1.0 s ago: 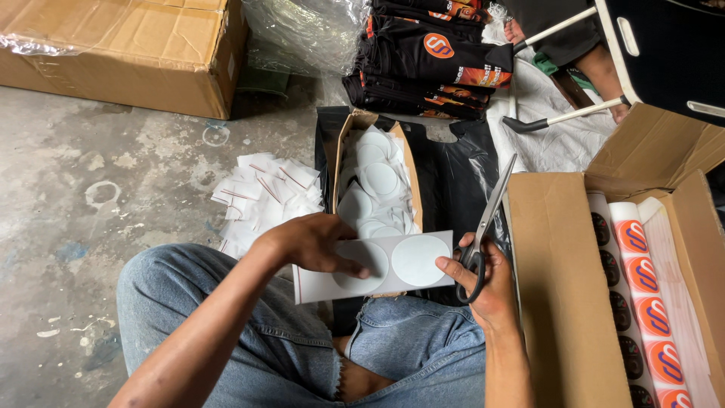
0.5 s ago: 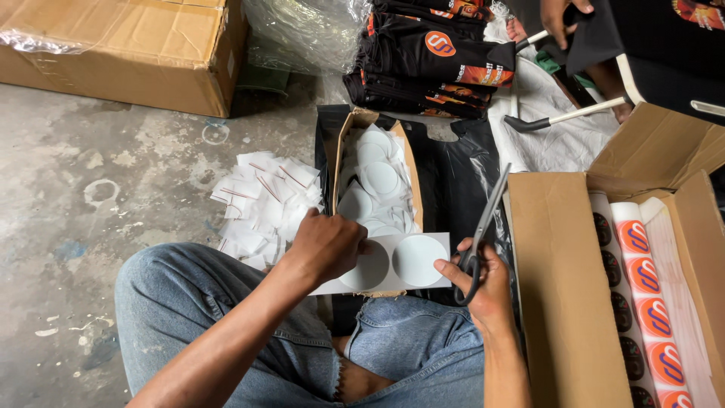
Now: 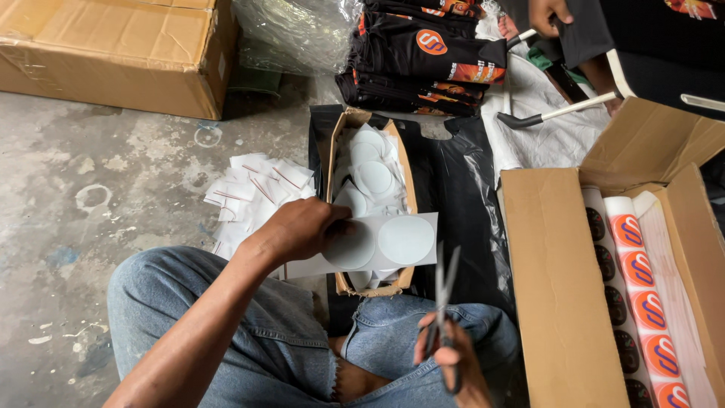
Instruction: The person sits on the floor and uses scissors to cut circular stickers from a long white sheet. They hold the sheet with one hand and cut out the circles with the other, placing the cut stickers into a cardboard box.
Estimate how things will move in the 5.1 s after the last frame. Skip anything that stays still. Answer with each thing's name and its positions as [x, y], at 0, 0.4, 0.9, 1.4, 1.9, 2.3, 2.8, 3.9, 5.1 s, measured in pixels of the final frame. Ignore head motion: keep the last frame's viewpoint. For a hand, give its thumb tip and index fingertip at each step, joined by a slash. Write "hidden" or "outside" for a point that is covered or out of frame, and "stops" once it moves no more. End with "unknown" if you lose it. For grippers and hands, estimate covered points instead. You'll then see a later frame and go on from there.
black-handled scissors: [443, 315] [413, 330] [406, 312] [403, 299] [401, 299] [397, 294] [394, 287] [459, 233] [383, 281]
white sheet of round stickers: [372, 244] [386, 245] [392, 245] [387, 241] [384, 237] [378, 242] [354, 239] [378, 235] [391, 215]
left hand: [351, 226]/[338, 231] [368, 230]/[352, 234] [374, 224]/[358, 225] [372, 222]/[356, 223] [368, 222]/[353, 223] [365, 229]/[351, 235] [362, 220]/[350, 228] [340, 231]/[336, 238] [366, 214]/[359, 230]
right hand: [446, 352]/[418, 326] [427, 352]/[389, 334] [418, 352]/[384, 330] [409, 331]/[384, 316] [382, 321]/[387, 320] [387, 308]/[382, 311] [387, 306]/[380, 302] [417, 249]/[437, 238] [365, 297]/[369, 297]

